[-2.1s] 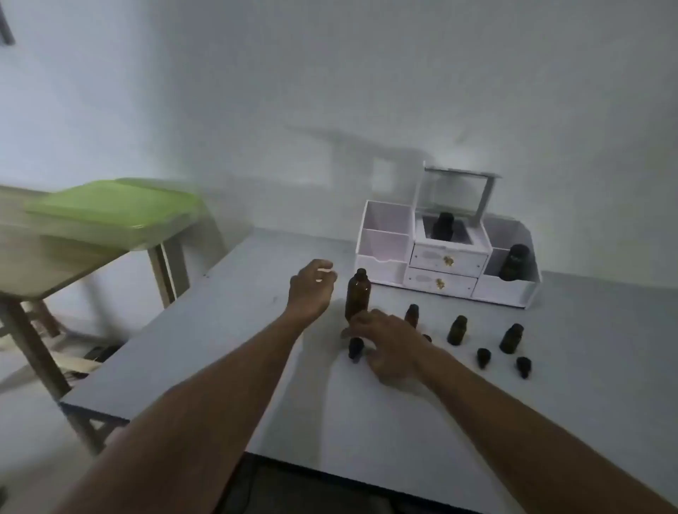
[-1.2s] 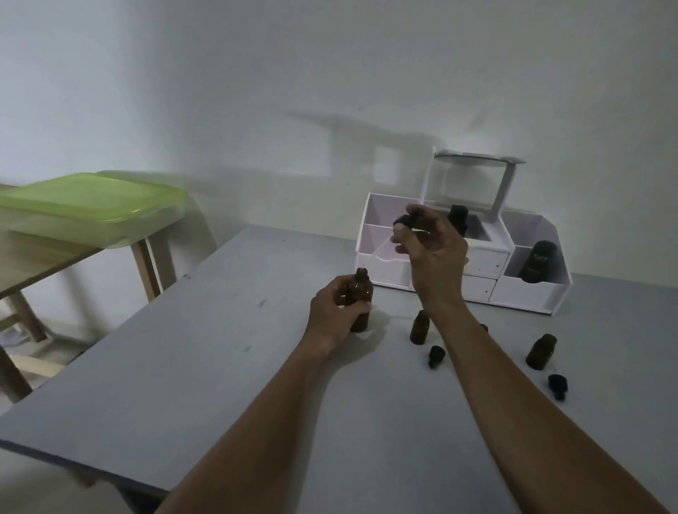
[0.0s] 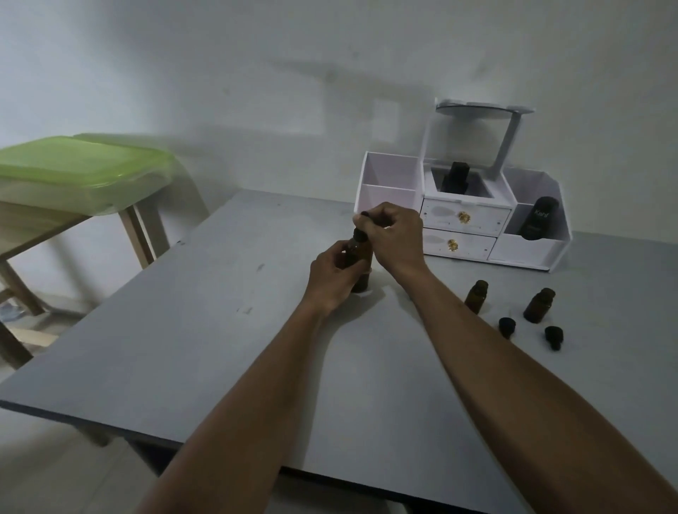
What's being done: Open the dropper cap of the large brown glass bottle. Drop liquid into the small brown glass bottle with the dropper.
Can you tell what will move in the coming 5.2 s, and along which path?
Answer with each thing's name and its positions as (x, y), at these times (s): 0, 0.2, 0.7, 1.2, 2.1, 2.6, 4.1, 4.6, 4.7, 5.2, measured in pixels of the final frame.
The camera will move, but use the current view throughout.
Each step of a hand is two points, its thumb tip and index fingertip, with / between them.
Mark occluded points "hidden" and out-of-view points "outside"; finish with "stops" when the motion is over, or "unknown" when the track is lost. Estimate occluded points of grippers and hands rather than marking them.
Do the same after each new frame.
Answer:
large black dropper cap with glass pipette: (361, 232) (362, 231) (361, 230) (417, 151) (453, 219) (447, 225) (383, 188) (389, 165) (385, 167) (361, 233)
left hand: (368, 259)/(359, 247) (368, 258)/(361, 248) (367, 256)/(361, 246) (360, 273)/(330, 246) (435, 288)/(423, 269) (433, 287)/(421, 269) (379, 268)/(354, 240) (375, 269)/(354, 244) stops
right hand: (359, 215)/(359, 220) (359, 213)/(360, 220) (357, 211)/(361, 215) (420, 128)/(418, 133) (451, 199)/(451, 199) (446, 207)/(448, 215) (378, 169)/(378, 170) (390, 141)/(392, 142) (386, 145)/(386, 145) (355, 216)/(357, 217)

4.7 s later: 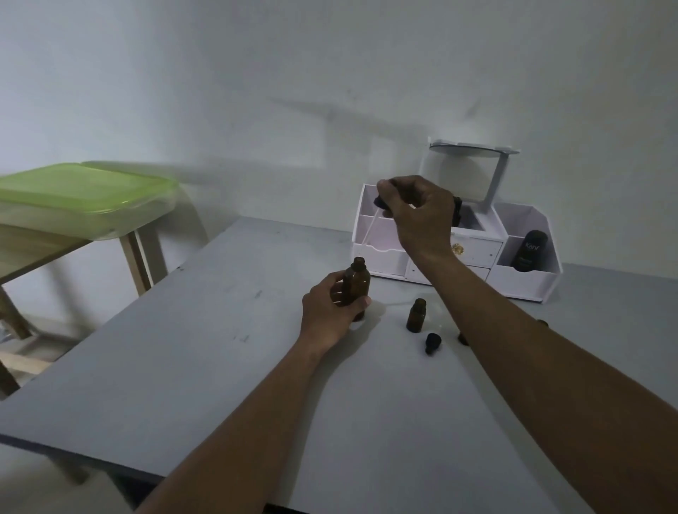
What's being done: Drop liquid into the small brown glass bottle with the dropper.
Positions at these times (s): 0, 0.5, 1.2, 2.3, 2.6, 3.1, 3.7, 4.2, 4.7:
large black dropper cap with glass pipette: (381, 202) (358, 263) (359, 262) (454, 217) (447, 240) (443, 247) (442, 253) (443, 245) (406, 207)
left hand: (370, 299)/(351, 274) (370, 296)/(350, 273) (370, 296)/(349, 275) (407, 329)/(393, 309) (434, 317)/(410, 289) (429, 318)/(418, 299) (426, 318)/(417, 300) (427, 320)/(417, 297) (354, 308)/(347, 296)
right hand: (382, 182)/(382, 182) (352, 246)/(354, 247) (355, 244)/(356, 250) (454, 197)/(453, 194) (446, 222)/(447, 219) (441, 230)/(441, 228) (438, 235)/(440, 241) (439, 226)/(440, 226) (412, 188)/(411, 186)

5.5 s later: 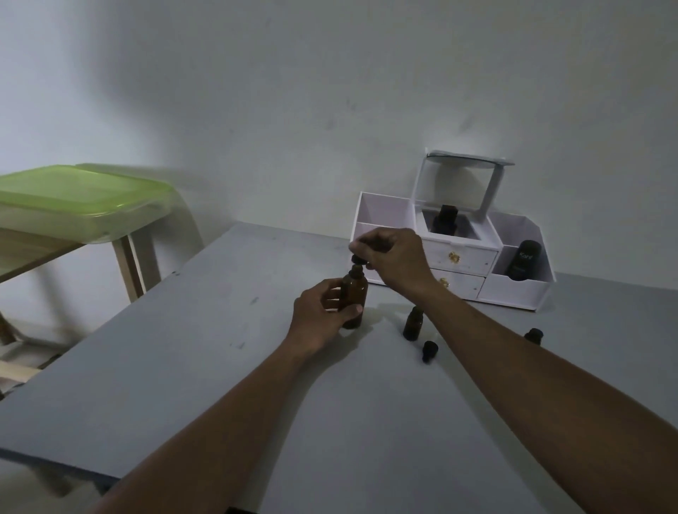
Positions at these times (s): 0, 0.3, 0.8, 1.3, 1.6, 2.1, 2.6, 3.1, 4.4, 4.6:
large black dropper cap with glass pipette: (359, 259) (357, 269) (369, 234) (443, 200) (454, 235) (445, 250) (438, 258) (438, 260) (391, 213) (383, 217)
left hand: (361, 307)/(344, 281) (361, 306)/(345, 280) (361, 312)/(345, 281) (385, 338)/(381, 322) (412, 337)/(404, 304) (416, 335)/(410, 305) (414, 333)/(412, 306) (414, 333)/(412, 305) (347, 315)/(325, 281) (363, 312)/(340, 277)
right hand: (353, 244)/(354, 241) (351, 253)/(352, 253) (365, 218)/(366, 218) (446, 184)/(446, 185) (455, 220)/(453, 217) (445, 234)/(442, 232) (436, 243)/(435, 240) (435, 244)/(435, 246) (394, 197)/(394, 189) (385, 201)/(385, 194)

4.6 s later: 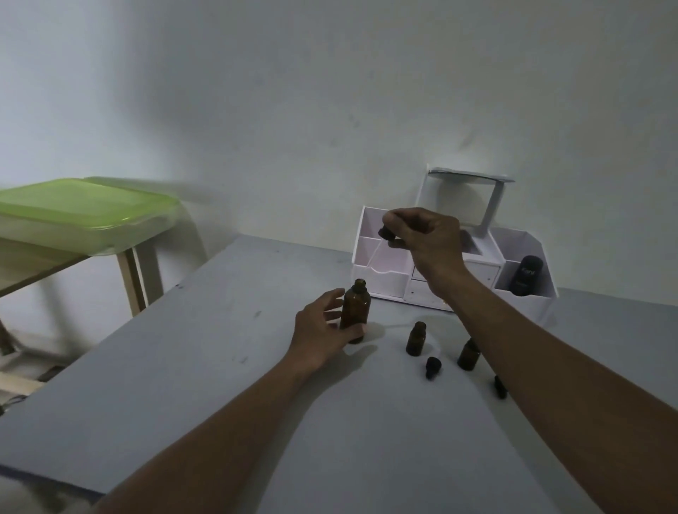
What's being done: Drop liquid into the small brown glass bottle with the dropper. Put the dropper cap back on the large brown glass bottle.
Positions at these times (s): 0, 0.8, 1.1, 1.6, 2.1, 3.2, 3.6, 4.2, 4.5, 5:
large black dropper cap with glass pipette: (387, 233) (360, 279) stops
small black dropper cap with glass pipette: (433, 367) (433, 367) (434, 368) (446, 300) (426, 314) (423, 320) (423, 318) (420, 321) stops
left hand: (366, 328)/(343, 291) (356, 349)/(336, 318) (388, 367)/(378, 338) (428, 348)/(408, 314) (423, 344)/(417, 324) (419, 343)/(418, 326) (420, 346)/(419, 330) (418, 343)/(416, 325) (417, 347)/(412, 324) (344, 329)/(326, 303)
right hand: (388, 218)/(388, 210) (390, 294)/(390, 284) (445, 377)/(420, 355) (443, 301)/(444, 287) (426, 318)/(426, 306) (410, 326)/(419, 309) (408, 325)/(417, 311) (418, 327)/(415, 312) (410, 325)/(415, 306) (368, 264)/(373, 249)

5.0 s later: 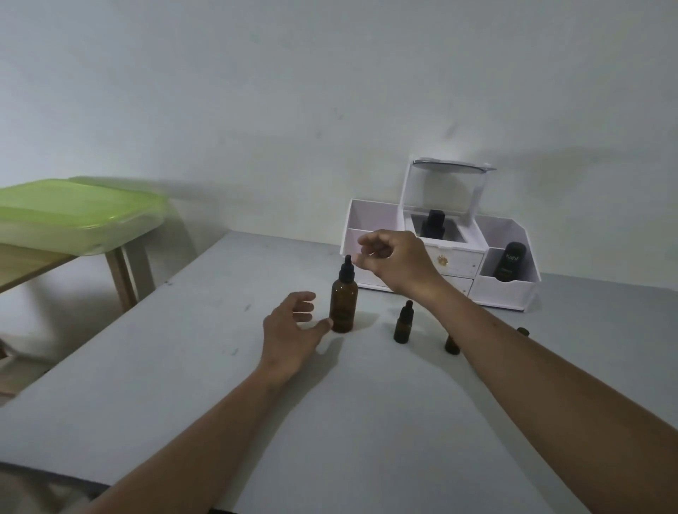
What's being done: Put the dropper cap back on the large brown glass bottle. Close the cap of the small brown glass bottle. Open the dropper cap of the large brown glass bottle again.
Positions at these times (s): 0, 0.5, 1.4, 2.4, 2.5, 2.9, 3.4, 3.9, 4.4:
large black dropper cap with glass pipette: (346, 269) (348, 276) (421, 190) (490, 271) (487, 274) (482, 279) (483, 253) (401, 226) (372, 229)
left hand: (332, 319)/(315, 295) (353, 317)/(340, 291) (357, 335)/(336, 314) (476, 345)/(456, 324) (473, 344)/(460, 325) (468, 340)/(461, 324) (470, 347)/(447, 315) (349, 338)/(340, 324) (361, 319)/(337, 280)
right hand: (354, 255)/(359, 240) (339, 265)/(344, 262) (419, 170)/(420, 174) (486, 256)/(487, 256) (484, 258)/(484, 258) (477, 263)/(478, 265) (478, 234)/(479, 238) (402, 212)/(402, 209) (371, 214)/(371, 211)

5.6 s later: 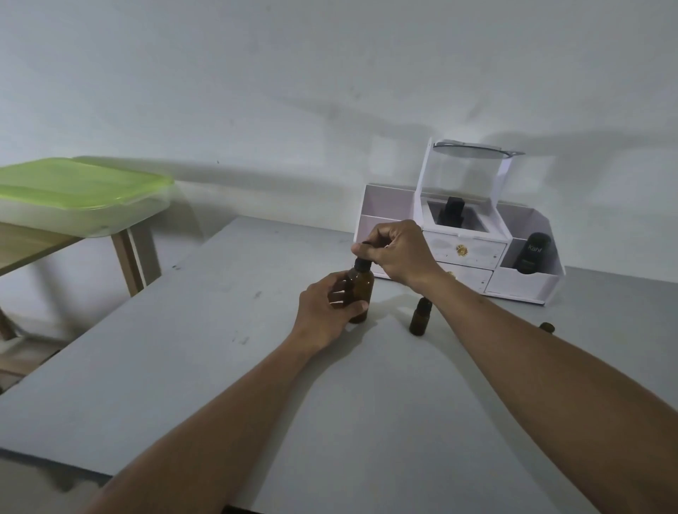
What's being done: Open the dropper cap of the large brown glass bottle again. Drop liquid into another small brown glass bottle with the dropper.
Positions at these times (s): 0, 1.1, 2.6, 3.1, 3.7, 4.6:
large black dropper cap with glass pipette: (363, 263) (481, 181) (511, 267) (511, 246) (415, 206) (362, 261)
left hand: (365, 305)/(352, 273) (411, 352)/(402, 341) (483, 333)/(477, 316) (488, 341)/(468, 312) (348, 311)/(337, 304) (368, 300)/(352, 274)
right hand: (357, 248)/(362, 254) (482, 162)/(480, 167) (506, 250)/(508, 258) (507, 224)/(506, 232) (417, 188)/(417, 190) (352, 248)/(357, 248)

